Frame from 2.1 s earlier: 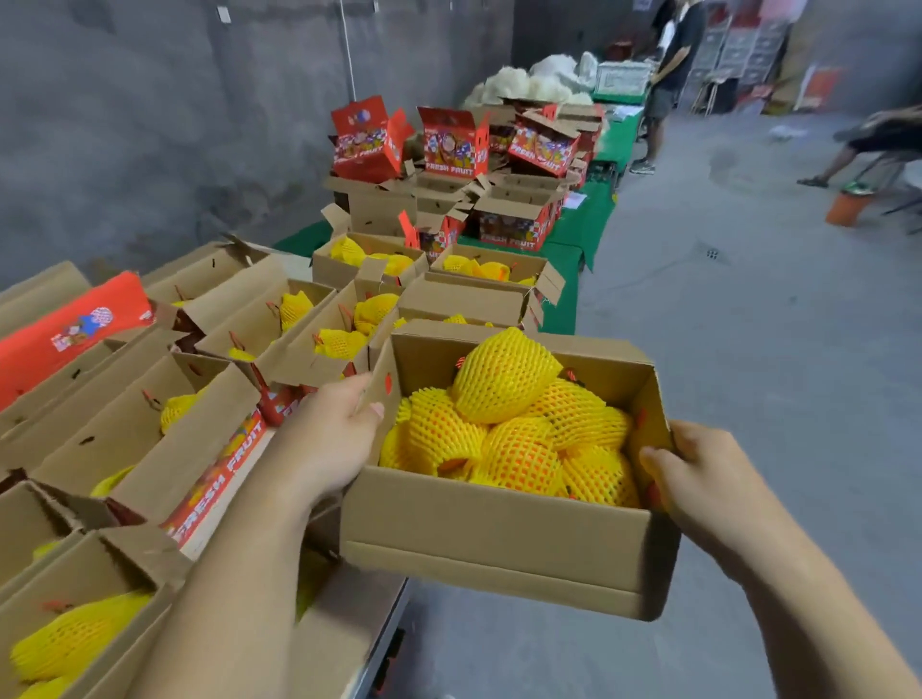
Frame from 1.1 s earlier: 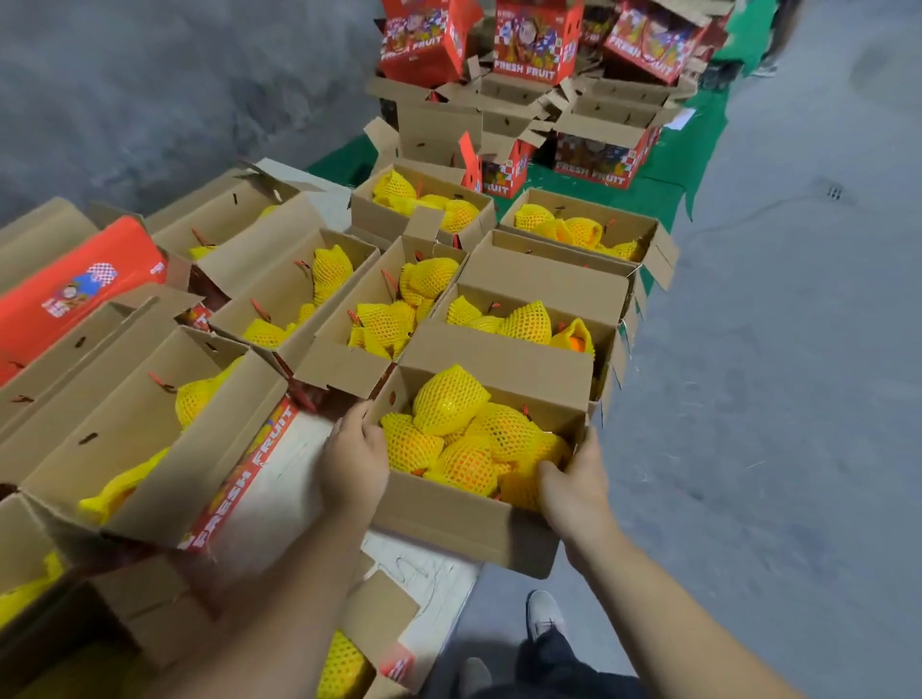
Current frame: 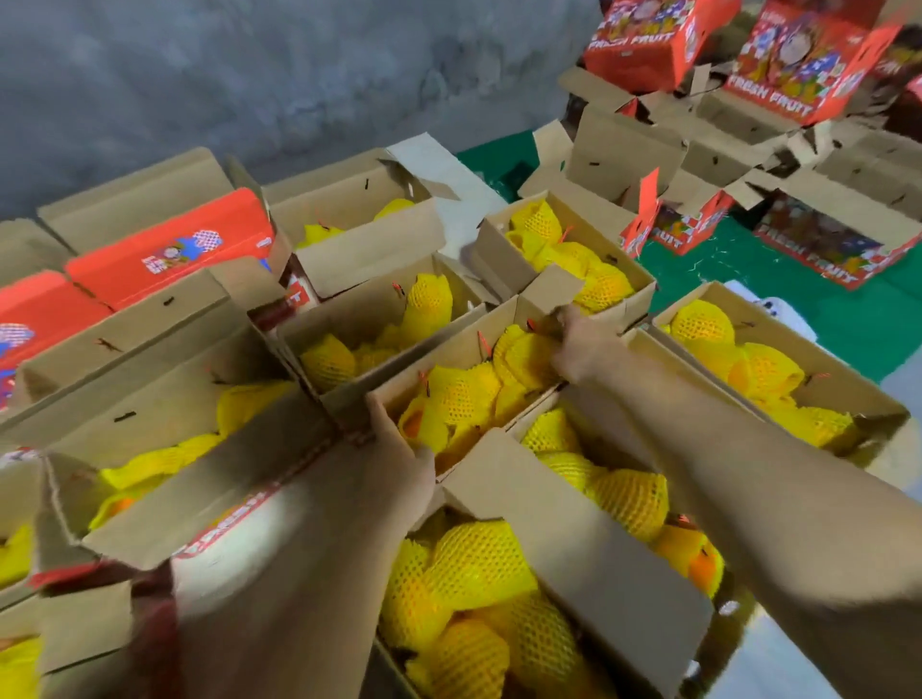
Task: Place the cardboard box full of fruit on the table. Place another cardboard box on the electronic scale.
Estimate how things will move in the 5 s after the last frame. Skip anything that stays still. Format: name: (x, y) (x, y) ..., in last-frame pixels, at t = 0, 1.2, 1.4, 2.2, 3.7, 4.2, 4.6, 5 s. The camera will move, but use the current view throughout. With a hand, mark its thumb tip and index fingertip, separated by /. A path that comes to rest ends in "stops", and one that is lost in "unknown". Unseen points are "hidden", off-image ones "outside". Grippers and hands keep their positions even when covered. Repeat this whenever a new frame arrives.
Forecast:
open cardboard fruit box with red cord handles: (473, 386) (493, 322) (476, 352) outside hidden outside outside outside
left hand: (413, 436)/(355, 391) (364, 376)/(379, 397) (330, 417)/(342, 406) unknown
right hand: (558, 350)/(562, 321) (627, 226)/(613, 191) (594, 248)/(587, 230) unknown

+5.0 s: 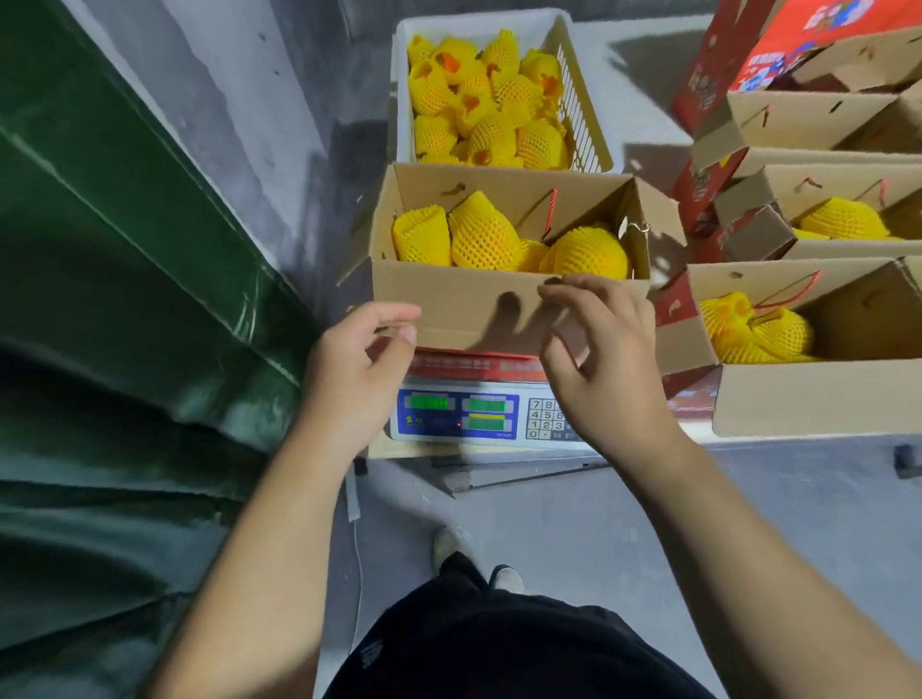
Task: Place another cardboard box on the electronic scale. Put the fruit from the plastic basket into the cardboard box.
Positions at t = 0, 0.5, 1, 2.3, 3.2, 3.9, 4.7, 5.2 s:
orange in yellow foam net: hidden hidden hidden hidden (506, 157) outside hidden hidden
orange in yellow foam net: hidden hidden hidden hidden (531, 187) (551, 54) (501, 241) (470, 243)
left hand: (404, 330)/(424, 310) (372, 402)/(396, 388) (376, 366)/(397, 350) (519, 123)/(519, 113) (520, 166)/(494, 122) outside (470, 261)/(459, 198) (413, 307)/(406, 220)
right hand: (556, 341)/(545, 296) (535, 403)/(518, 364) (516, 366)/(497, 326) (548, 126)/(546, 99) (536, 178)/(543, 133) outside (496, 174)/(477, 181) (461, 206)/(420, 208)

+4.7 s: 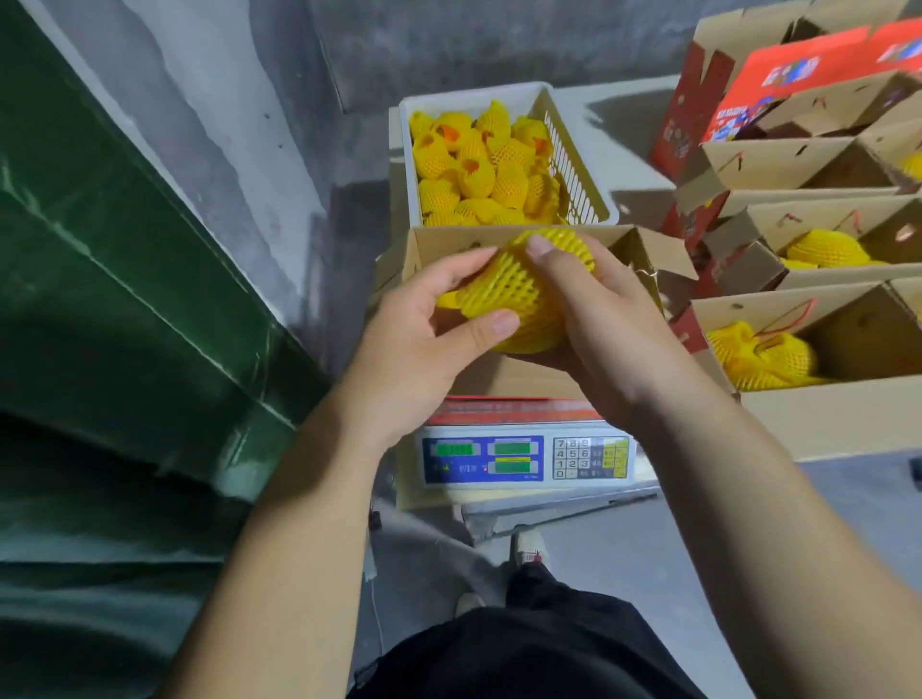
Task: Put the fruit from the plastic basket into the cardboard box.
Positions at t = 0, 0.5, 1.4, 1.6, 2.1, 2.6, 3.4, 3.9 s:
orange in yellow foam net: (521, 293) (498, 298) (472, 348) (459, 378) (503, 203) (491, 281) stops
left hand: (513, 319)/(493, 262) (475, 367)/(452, 286) (428, 400)/(427, 348) (403, 388)/(426, 375) (403, 363)/(419, 346) (398, 357)/(412, 341) (388, 354)/(400, 336) (426, 267)/(440, 247)
right hand: (532, 243)/(513, 248) (512, 275)/(472, 278) (464, 326)/(485, 324) (409, 404)/(435, 360) (447, 222)/(504, 152) (464, 274)/(483, 191) (447, 299)/(458, 223) (480, 240)/(482, 190)

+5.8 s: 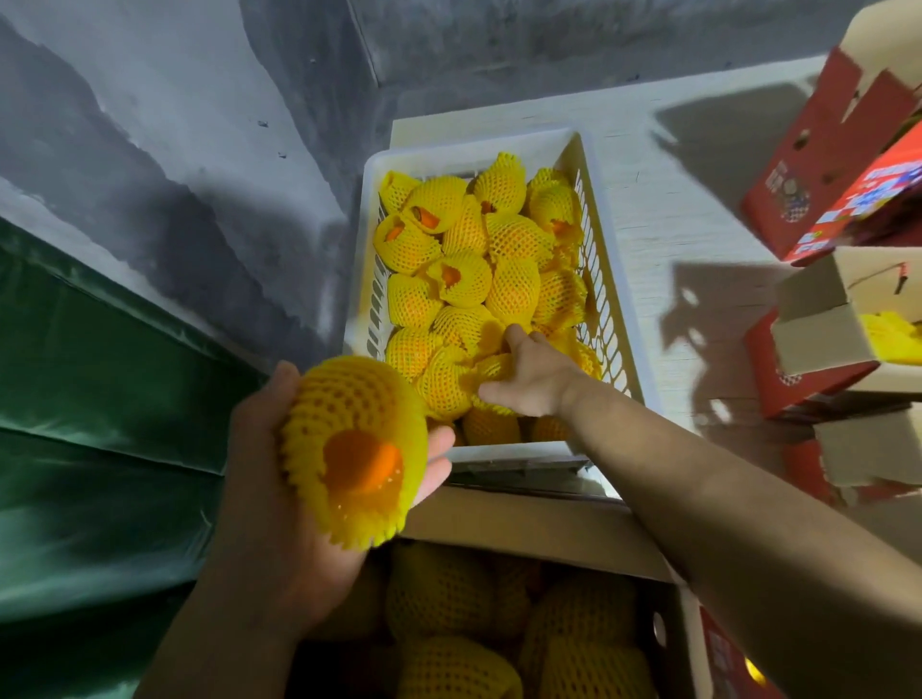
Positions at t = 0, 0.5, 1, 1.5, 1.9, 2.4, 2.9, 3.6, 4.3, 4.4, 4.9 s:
orange in yellow foam net: (455, 673) (455, 673) (455, 673) (455, 673) (455, 673) (455, 673) outside (464, 574) (444, 371) (397, 478) outside
orange in yellow foam net: hidden (415, 429) (426, 429) (418, 415) (440, 388) (478, 377) (450, 402) (450, 402) (450, 402) (450, 402) hidden
orange in yellow foam net: hidden hidden (554, 376) (550, 360) (534, 382) (541, 376) (534, 393) (545, 380) (544, 380) (541, 381) (402, 696)
right hand: (478, 392)/(502, 348) (512, 357)/(524, 331) (546, 381)/(556, 338) (521, 360)/(527, 351) (510, 382)/(510, 359) (516, 382)/(525, 349) (518, 399)/(533, 344) (528, 371)/(539, 347) (524, 373)/(541, 347) (522, 375)/(540, 352) outside/(372, 603)

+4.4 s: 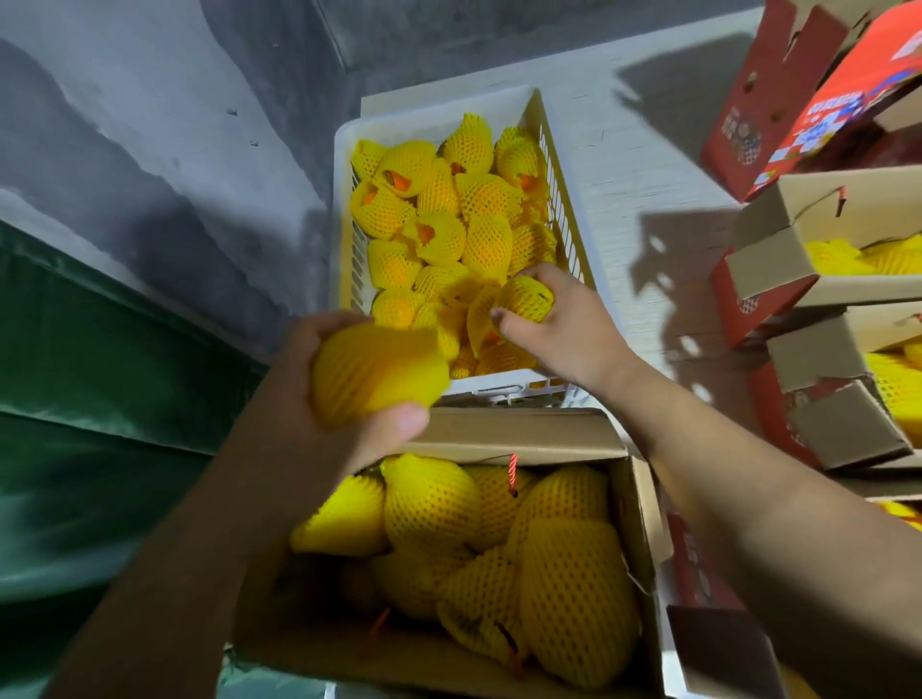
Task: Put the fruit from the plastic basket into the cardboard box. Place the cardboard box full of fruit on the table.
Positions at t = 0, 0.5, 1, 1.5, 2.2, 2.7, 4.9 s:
open cardboard fruit box with red cord handles: (454, 555) (454, 555) (454, 555) (454, 555) (454, 555) (454, 555) (446, 613)
orange in yellow foam net: (379, 372) outside stops
orange in yellow foam net: (511, 311) (438, 428) (278, 673) outside (284, 630) stops
left hand: (411, 429)/(369, 318) outside/(334, 536) outside outside outside outside unknown
right hand: (495, 308)/(510, 286) (346, 536)/(362, 457) outside outside outside/(286, 603) outside (671, 664)/(633, 639)

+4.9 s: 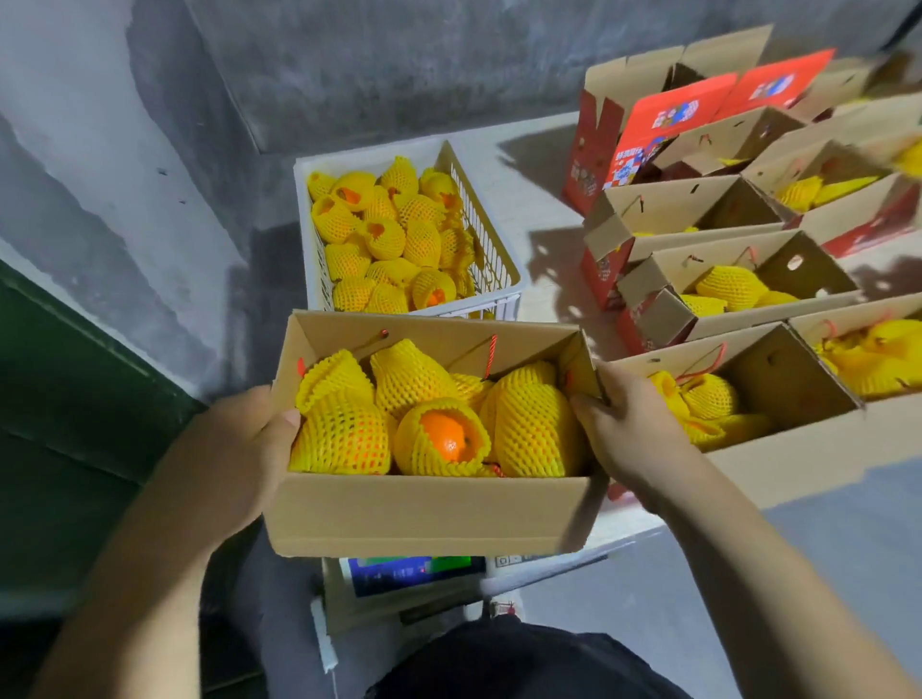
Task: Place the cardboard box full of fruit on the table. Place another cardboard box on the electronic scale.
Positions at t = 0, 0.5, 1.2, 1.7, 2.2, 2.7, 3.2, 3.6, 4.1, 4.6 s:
open cardboard fruit box with red cord handles: (436, 432) (533, 578) outside outside outside outside outside outside outside outside
right hand: (577, 390)/(555, 385) (782, 583)/(767, 491) outside outside outside outside outside outside outside outside

